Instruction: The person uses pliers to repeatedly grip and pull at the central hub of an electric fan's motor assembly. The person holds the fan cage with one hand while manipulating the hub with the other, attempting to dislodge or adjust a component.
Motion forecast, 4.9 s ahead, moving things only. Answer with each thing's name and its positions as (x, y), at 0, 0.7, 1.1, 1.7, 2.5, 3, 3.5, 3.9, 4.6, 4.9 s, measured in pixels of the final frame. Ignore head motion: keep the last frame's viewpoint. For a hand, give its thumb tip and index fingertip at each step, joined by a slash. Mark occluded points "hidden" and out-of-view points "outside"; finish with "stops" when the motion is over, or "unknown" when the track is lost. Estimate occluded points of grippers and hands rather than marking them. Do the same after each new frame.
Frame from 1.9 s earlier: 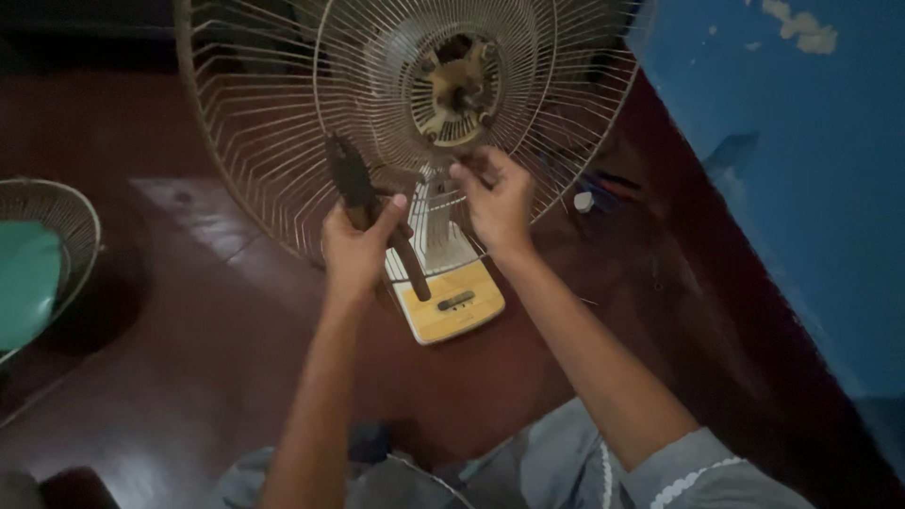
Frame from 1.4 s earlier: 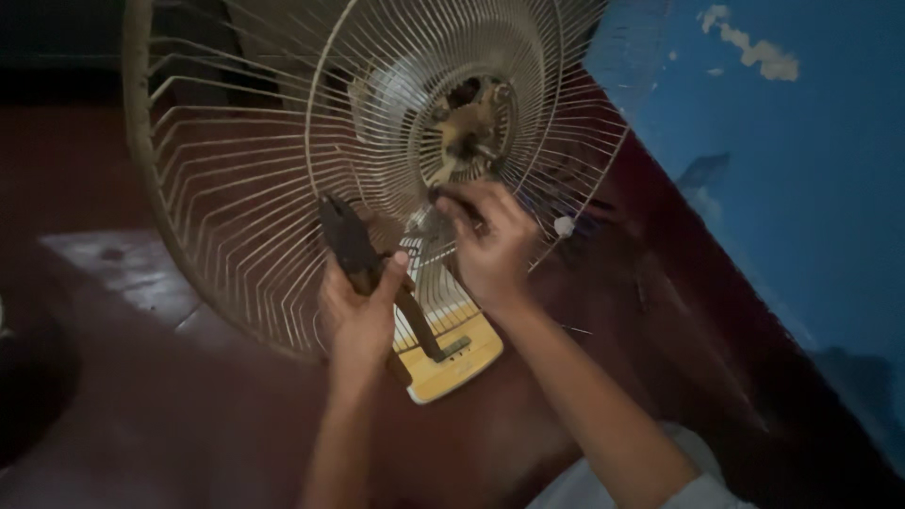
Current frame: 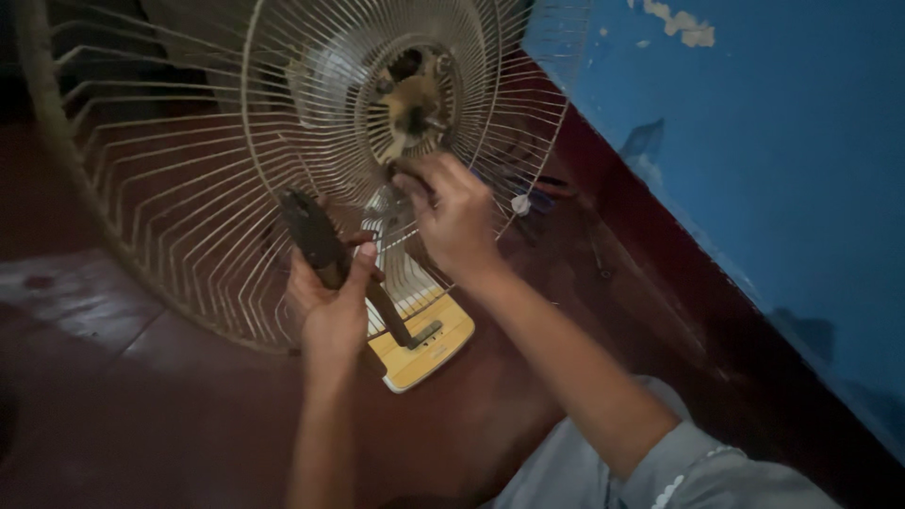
left hand: (374, 246)/(328, 206) (371, 244)/(324, 206) (369, 247)/(326, 206) (373, 244)/(326, 201) (370, 246)/(341, 224) (368, 242)/(349, 243) (367, 248)/(341, 223) (366, 245)/(344, 234) (368, 247)/(350, 235) (368, 247)/(352, 236)
right hand: (396, 178)/(398, 165) (410, 184)/(396, 159) (402, 175)/(398, 155) (392, 168)/(410, 177) (383, 178)/(410, 140) (392, 162)/(395, 169) (382, 173)/(400, 152) (388, 170)/(388, 156) (396, 174)/(419, 153) (391, 177)/(418, 147)

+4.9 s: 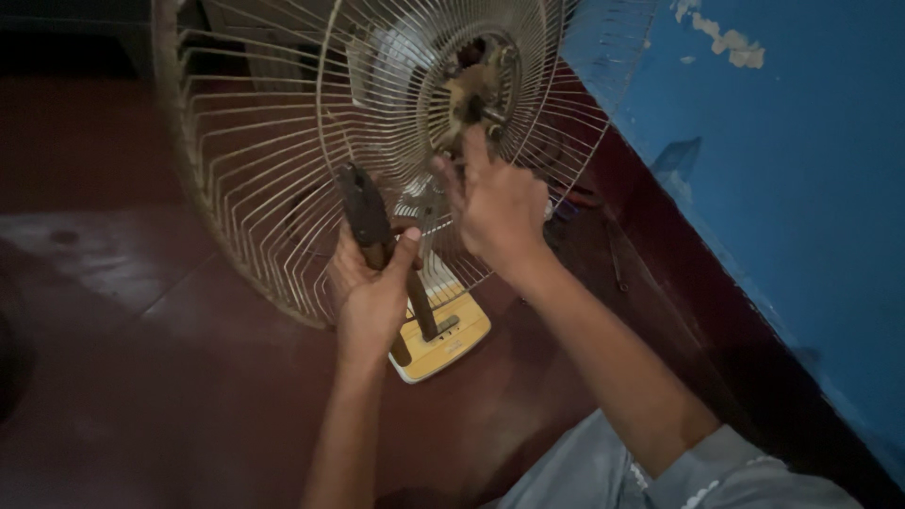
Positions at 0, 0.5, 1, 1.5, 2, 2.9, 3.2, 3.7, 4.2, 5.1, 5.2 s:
large pliers with brown handles: (382, 254) (378, 253) (381, 253) (383, 251) (398, 268) (497, 255) (502, 257) (499, 259) (512, 249) (522, 236) (524, 237)
left hand: (416, 228)/(399, 216) (415, 230)/(388, 200) (420, 230)/(390, 194) (419, 226)/(386, 195) (428, 230)/(411, 228) (503, 203)/(505, 208) (513, 206)/(515, 218) (501, 205)/(513, 213) (506, 194)/(519, 197) (514, 189)/(517, 196) (514, 188)/(521, 193)
right hand: (443, 162)/(471, 136) (447, 151)/(458, 134) (451, 170)/(456, 152) (443, 161)/(451, 124) (439, 316)/(451, 283) (541, 290)/(553, 316) (554, 286)/(558, 313) (558, 283)/(552, 305) (571, 276)/(545, 274) (580, 323)/(559, 250) (580, 326)/(558, 248)

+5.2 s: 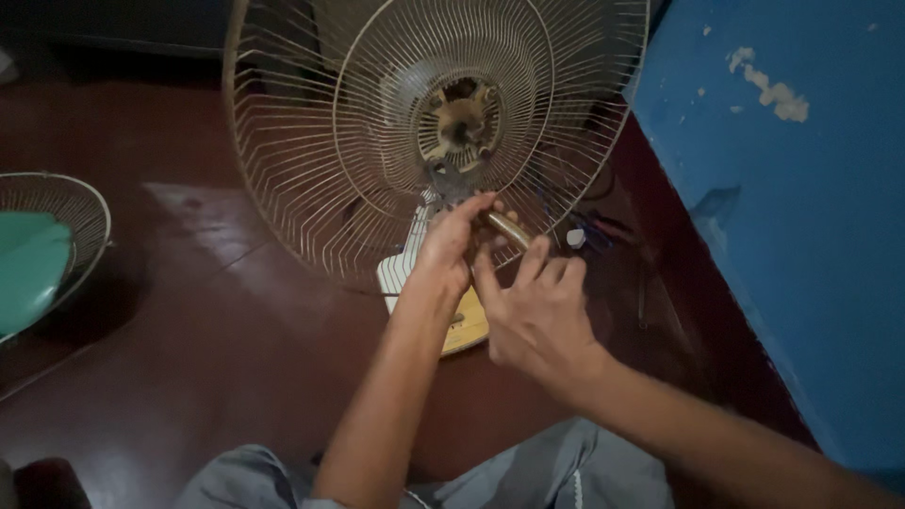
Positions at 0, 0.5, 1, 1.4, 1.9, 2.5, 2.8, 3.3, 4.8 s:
large pliers with brown handles: (479, 232) (473, 233) (493, 226) (497, 226) (500, 209) (501, 212) (484, 235) (485, 251) (494, 232)
left hand: (486, 195)/(492, 200) (481, 192)/(473, 203) (490, 172)/(499, 194) (475, 181)/(481, 187) (508, 180)/(504, 189) (503, 184)/(512, 191) (489, 196)/(491, 207) (494, 204)/(490, 229) (490, 188)/(505, 197)
right hand: (505, 304)/(490, 239) (484, 308)/(490, 240) (521, 260)/(501, 220) (537, 240)/(550, 217) (512, 270)/(496, 197) (506, 269)/(497, 187) (501, 287)/(481, 230) (520, 302)/(490, 258) (529, 231)/(504, 229)

